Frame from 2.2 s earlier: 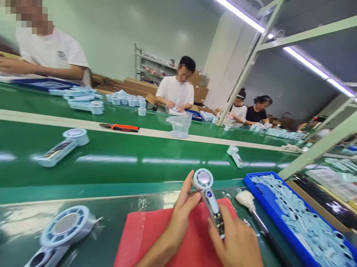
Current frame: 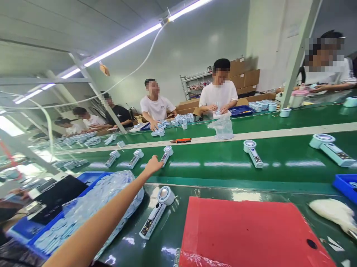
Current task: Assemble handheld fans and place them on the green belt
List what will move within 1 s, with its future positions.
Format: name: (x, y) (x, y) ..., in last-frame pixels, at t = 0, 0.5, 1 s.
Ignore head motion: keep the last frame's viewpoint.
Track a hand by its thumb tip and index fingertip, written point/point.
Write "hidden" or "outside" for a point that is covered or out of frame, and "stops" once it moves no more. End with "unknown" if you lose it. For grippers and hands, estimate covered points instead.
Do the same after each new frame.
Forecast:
light blue handheld fan: (166, 155) (167, 151) (244, 231)
small light blue cover with black circle: outside (326, 261) (332, 260)
left hand: (168, 157)/(164, 155) (165, 141)/(162, 144) (277, 251)/(282, 246)

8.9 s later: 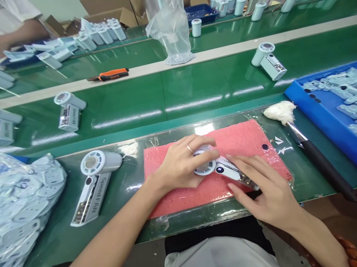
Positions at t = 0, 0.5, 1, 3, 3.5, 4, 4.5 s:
light blue handheld fan: (223, 168) (220, 175) (206, 80) (209, 73) stops
light blue handheld fan: (69, 111) (69, 111) (69, 111) hidden (216, 171) (228, 171) (234, 171)
small light blue cover with black circle: (225, 171) (217, 181) (205, 81) (209, 71) stops
small light blue cover with black circle: hidden hidden hidden outside (261, 155) (220, 177) (223, 179)
left hand: (208, 159)/(217, 157) (207, 154)/(212, 151) (180, 134)/(176, 116) unknown
right hand: (233, 182)/(228, 160) (233, 183)/(233, 168) (205, 94)/(215, 99) outside (258, 160)/(265, 162) (230, 177)/(227, 187) (224, 181)/(225, 177)

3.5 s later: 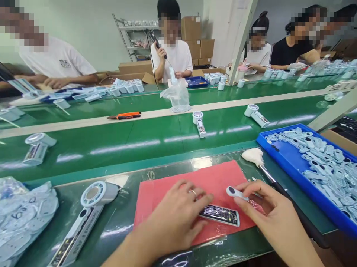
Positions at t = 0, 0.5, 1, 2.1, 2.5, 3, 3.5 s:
light blue handheld fan: (208, 211) (217, 211) (222, 211) (221, 211) (226, 244) (214, 251) (208, 254)
small light blue cover with black circle: (237, 194) (203, 213) (205, 215) (205, 213) hidden hidden hidden
left hand: (207, 222)/(213, 200) (202, 222)/(205, 202) (203, 221)/(204, 205) (204, 220)/(205, 206) (202, 247)/(206, 239) (212, 249)/(210, 225) (205, 247)/(209, 222)
right hand: (233, 198)/(240, 200) (210, 213)/(207, 223) (205, 216)/(207, 213) (203, 217)/(209, 219) (223, 253)/(216, 222) (223, 246)/(221, 233) (218, 253)/(220, 234)

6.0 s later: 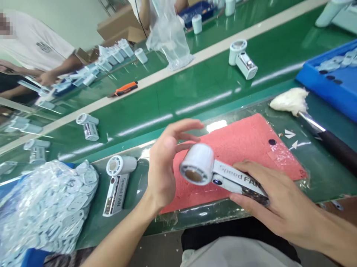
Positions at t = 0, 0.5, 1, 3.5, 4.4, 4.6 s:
light blue handheld fan: (222, 175) (243, 137) (247, 135) (190, 75) stops
light blue handheld fan: (88, 126) (88, 126) (88, 126) (113, 101) (224, 163) (220, 160)
small light blue cover with black circle: (225, 183) (253, 137) (251, 140) (190, 73) stops
small light blue cover with round hole: hidden hidden hidden (298, 137) (349, 135) (333, 128)
left hand: (178, 136)/(203, 125) (246, 158)/(224, 123) (238, 153)/(227, 124) (79, 105)/(88, 90) (231, 167)/(235, 162) (210, 167)/(238, 156)
right hand: (233, 193)/(230, 176) (249, 157)/(224, 153) (236, 165)/(224, 144) (299, 143)/(293, 130) (352, 130)/(345, 127) outside/(343, 131)

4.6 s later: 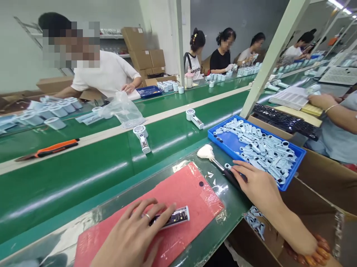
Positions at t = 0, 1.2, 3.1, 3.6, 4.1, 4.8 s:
light blue handheld fan: (165, 219) (172, 226) (175, 257) (172, 253) (172, 254) (178, 256)
left hand: (152, 233)/(176, 211) (168, 236)/(168, 212) unknown
right hand: (238, 168)/(234, 169) (171, 223)/(169, 224) outside/(186, 246) (188, 247)/(188, 247) (185, 255)/(178, 232) (185, 260)/(181, 239)

